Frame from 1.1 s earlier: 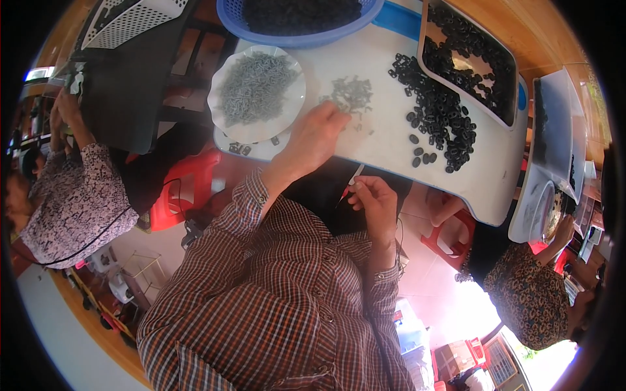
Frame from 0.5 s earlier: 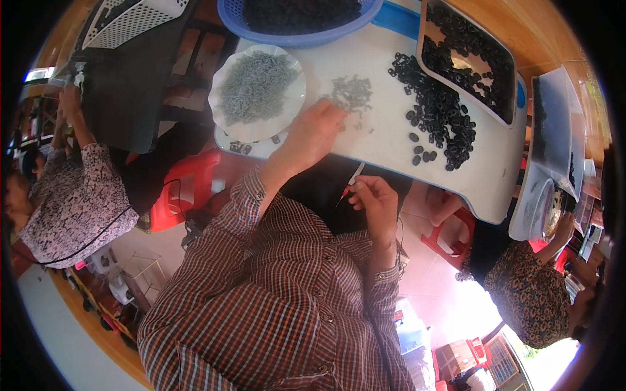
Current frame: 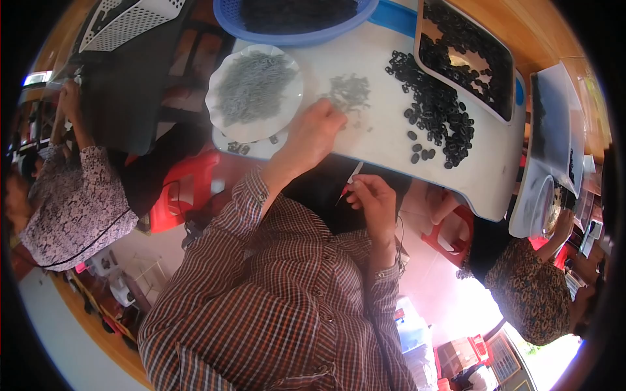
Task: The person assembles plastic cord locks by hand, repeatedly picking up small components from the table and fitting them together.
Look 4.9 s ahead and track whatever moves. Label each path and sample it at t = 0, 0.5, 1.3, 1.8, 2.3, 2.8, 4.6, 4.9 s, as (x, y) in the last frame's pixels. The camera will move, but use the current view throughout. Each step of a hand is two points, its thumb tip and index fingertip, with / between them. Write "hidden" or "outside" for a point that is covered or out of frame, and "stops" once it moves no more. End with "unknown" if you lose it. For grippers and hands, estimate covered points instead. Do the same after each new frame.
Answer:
small grey cord lock insert: hidden (358, 142) (374, 172) (379, 167) (374, 161) (373, 159) (370, 149) (370, 149)
black oval cord lock body: hidden hidden hidden hidden hidden (419, 125) (394, 149) (391, 154)
left hand: (339, 125)/(341, 121) (350, 141)/(351, 136) (372, 169)/(373, 166) (374, 163)/(375, 163) (371, 157)/(371, 159) (370, 156)/(371, 158) (365, 146)/(370, 151) (365, 145)/(370, 150)
right hand: (357, 182)/(354, 178) (366, 178)/(362, 174) (380, 174)/(377, 176) (389, 167)/(383, 171) (425, 130)/(427, 129) (424, 129)/(428, 128) (399, 149)/(402, 147) (392, 155)/(396, 156)

